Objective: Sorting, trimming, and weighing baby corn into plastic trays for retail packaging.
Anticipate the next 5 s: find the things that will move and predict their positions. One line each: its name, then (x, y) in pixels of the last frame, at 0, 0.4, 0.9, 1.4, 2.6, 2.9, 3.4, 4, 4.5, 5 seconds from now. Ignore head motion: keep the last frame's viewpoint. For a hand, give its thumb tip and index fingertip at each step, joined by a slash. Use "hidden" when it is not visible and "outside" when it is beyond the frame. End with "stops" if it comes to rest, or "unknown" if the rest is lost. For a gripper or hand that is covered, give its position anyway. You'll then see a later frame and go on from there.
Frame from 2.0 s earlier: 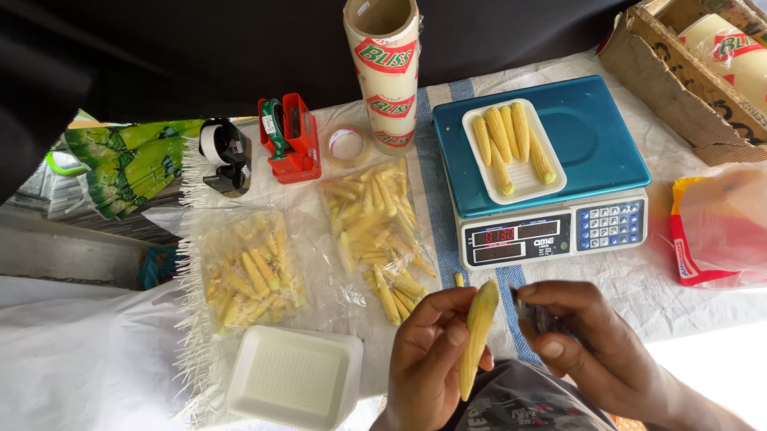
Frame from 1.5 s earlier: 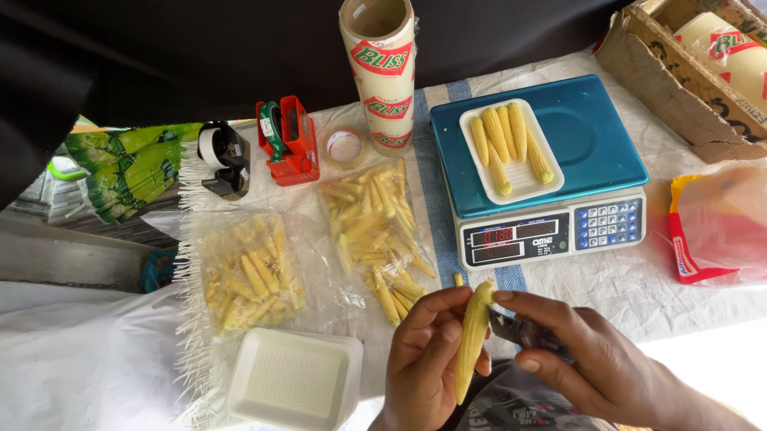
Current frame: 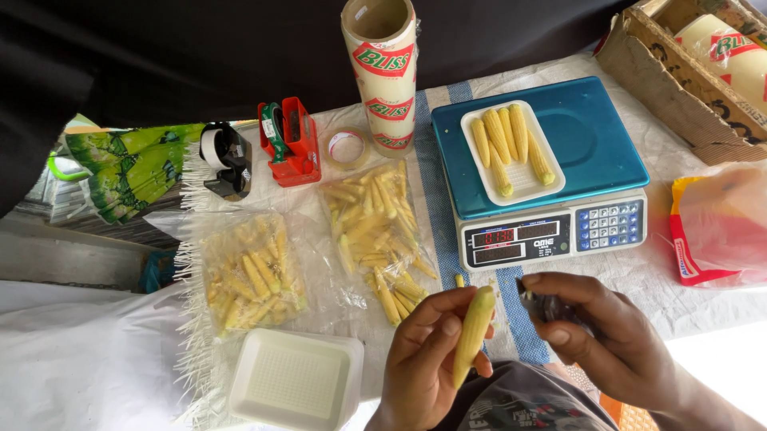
trimmed baby corn cob: (473, 335) (470, 337) (471, 341) (471, 341) (469, 337) (467, 323) (475, 318) (490, 315) (511, 304) (538, 293)
utility knife with green end: (551, 311) (522, 331) (510, 325) (526, 331) (507, 318) (526, 284) hidden hidden hidden (517, 309)
left hand: (454, 322)/(476, 294) (462, 330)/(479, 296) (463, 331)/(480, 301) (459, 325)/(484, 306) (465, 326)/(476, 297) (451, 310)/(471, 289) (459, 296)/(479, 285) (474, 284)/(499, 291) (517, 310)/(504, 269) (483, 222)/(481, 219)
right hand: (551, 332)/(532, 285) (521, 353)/(500, 297) (511, 344)/(495, 299) (524, 356)/(505, 296) (511, 335)/(494, 296) (528, 302)/(507, 260) (489, 311)/(485, 295) (489, 299)/(494, 296) (516, 317)/(512, 303) (550, 304)/(521, 295)

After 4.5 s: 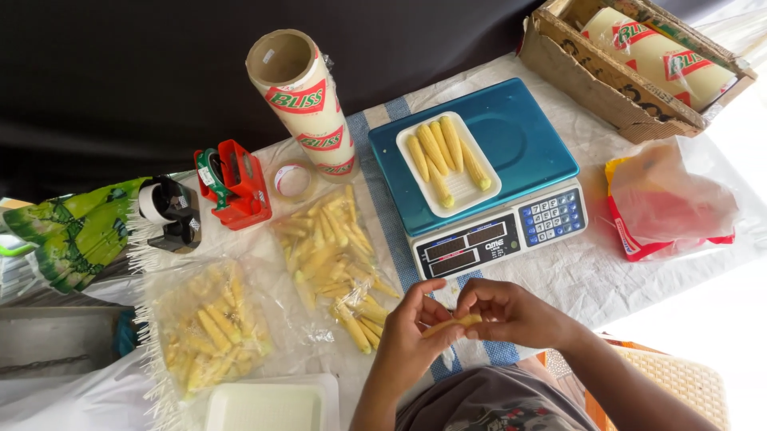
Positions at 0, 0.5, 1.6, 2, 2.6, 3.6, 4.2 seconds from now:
trimmed baby corn cob: (453, 324) (487, 304) (475, 185) (466, 187) (460, 182) (450, 182) (450, 182)
left hand: (464, 328)/(449, 286) (425, 241)/(423, 238) (368, 178)/(358, 158) (452, 172)/(439, 115) (457, 169)/(439, 116) (446, 159)/(428, 110) (354, 345)/(344, 348)
right hand: (464, 334)/(459, 320) (502, 311)/(477, 305) (484, 208)/(486, 193) (470, 207)/(474, 195) (463, 202)/(468, 192) (474, 210)/(480, 199) (455, 344)/(442, 319)

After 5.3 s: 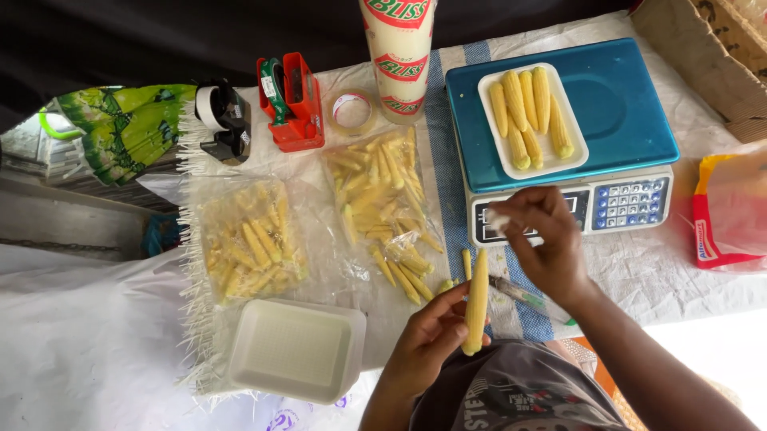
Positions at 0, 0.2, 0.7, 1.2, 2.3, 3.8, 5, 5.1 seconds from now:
thick baby corn cob: (477, 303) (469, 290) (459, 280) (477, 297) (487, 304) (492, 298) (485, 297) (480, 295)
crumpled white tissue: (497, 220) (498, 253) (483, 316) (517, 228) (503, 282) (537, 271) (520, 269) (500, 281)
left hand: (466, 326)/(475, 283) (460, 311)/(466, 273) (455, 300)/(458, 264) (469, 311)/(485, 284) (496, 307)/(496, 306) (473, 304)/(492, 275) (476, 305)/(486, 275) (471, 303)/(482, 280)
right hand: (505, 222)/(495, 206) (510, 252)/(495, 242) (491, 319)/(474, 306) (520, 238)/(513, 219) (504, 302)/(486, 288) (531, 283)/(530, 258) (503, 275)/(504, 275) (488, 278)/(477, 273)

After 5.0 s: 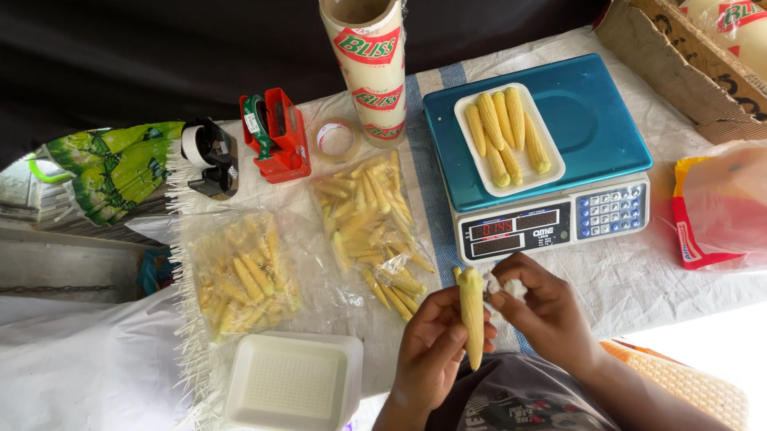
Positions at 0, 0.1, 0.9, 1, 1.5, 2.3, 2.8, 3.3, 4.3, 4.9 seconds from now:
thick baby corn cob: (472, 317) (467, 316) (462, 327) (462, 325) (467, 325) (463, 331) (462, 335) (461, 336) (464, 338) (465, 341)
utility knife with green end: hidden hidden (528, 299) (532, 293) (517, 335) (508, 321) (522, 333) (511, 323) (524, 341) (513, 326)
crumpled white tissue: (503, 287) (489, 297) hidden hidden hidden hidden hidden hidden hidden hidden
left hand: (463, 327)/(472, 295) (458, 325)/(468, 300) (469, 341)/(461, 306) (470, 339)/(464, 304) (475, 345)/(464, 300) (477, 341)/(464, 305) (476, 344)/(463, 309) (479, 348)/(466, 312) (473, 350)/(464, 314) (483, 349)/(470, 318)
right hand: (488, 294)/(490, 294) (478, 294)/(466, 290) (514, 297)/(494, 268) (527, 291)/(504, 249) (509, 367)/(497, 297) (512, 346)/(497, 299) (517, 363)/(498, 295) (509, 350)/(497, 295) (520, 373)/(500, 303) (511, 352)/(498, 299)

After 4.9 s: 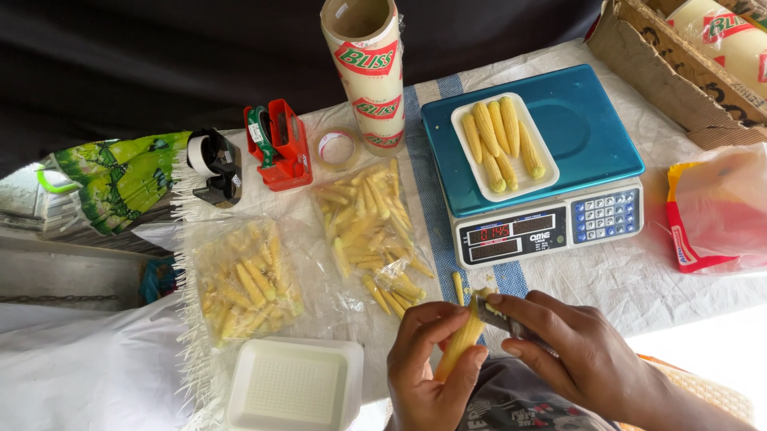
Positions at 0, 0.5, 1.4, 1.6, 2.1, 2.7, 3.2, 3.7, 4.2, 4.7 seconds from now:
thick baby corn cob: (463, 338) (467, 326) (474, 326) (465, 338) (470, 346) (469, 344) (474, 342) (464, 300) (524, 282) (542, 209)
utility knife with green end: (509, 324) (523, 339) (545, 332) (543, 351) (534, 361) (539, 365) (554, 341) (500, 309) (522, 319) (522, 319)
left hand: (480, 345)/(467, 314) (480, 336)/(471, 325) (480, 338)/(474, 331) (474, 353)/(458, 325) (474, 363)/(466, 340) (451, 346)/(475, 319) (459, 324)/(481, 311) (452, 299)/(467, 268) (515, 285)/(529, 277) (526, 159)/(539, 144)
right hand: (508, 349)/(495, 298) (518, 364)/(498, 297) (535, 352)/(513, 306) (546, 373)/(513, 303) (539, 383)/(511, 325) (553, 383)/(497, 315) (560, 351)/(520, 298) (481, 309)/(484, 295) (542, 267)/(512, 275) (548, 244)/(554, 226)

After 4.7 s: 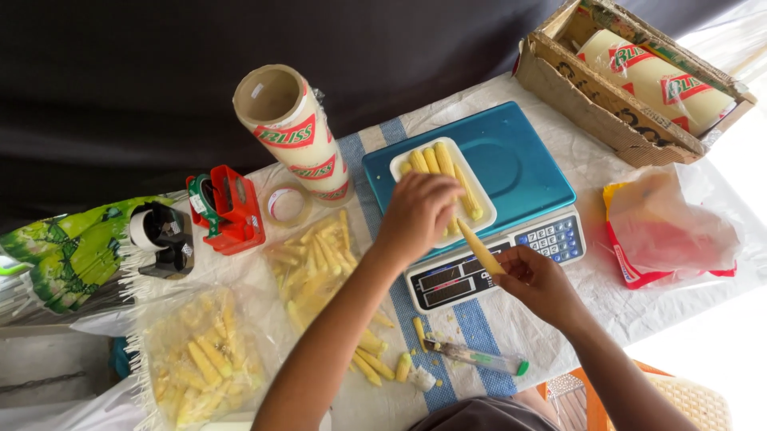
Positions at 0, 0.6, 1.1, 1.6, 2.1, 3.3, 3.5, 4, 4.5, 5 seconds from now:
thick baby corn cob: (481, 250) (485, 230) (468, 211) (461, 204) stops
slender baby corn cob: (366, 369) (366, 369) (366, 369) (366, 369) (366, 369) (340, 343) (359, 361) (390, 354) stops
crumpled white tissue: (422, 378) (422, 378) (422, 378) (422, 378) (422, 378) (422, 378) (427, 368) (395, 377) (398, 375) (399, 389)
left hand: (455, 207)/(464, 193) (462, 205)/(470, 175) (462, 195)/(471, 162) (455, 203)/(465, 170) (381, 213)/(358, 238) (347, 355)/(344, 359) (362, 375)/(353, 359) (389, 371)/(387, 344) (390, 372)/(394, 346) (388, 370)/(389, 340)
right hand: (492, 284)/(497, 264) (486, 254)/(495, 240) (465, 228)/(469, 210) (470, 235)/(476, 217) (495, 282)/(502, 283) (429, 383)/(404, 354) (426, 374)/(404, 347) (395, 385)/(385, 371) (401, 383)/(397, 375) (393, 400)/(389, 394)

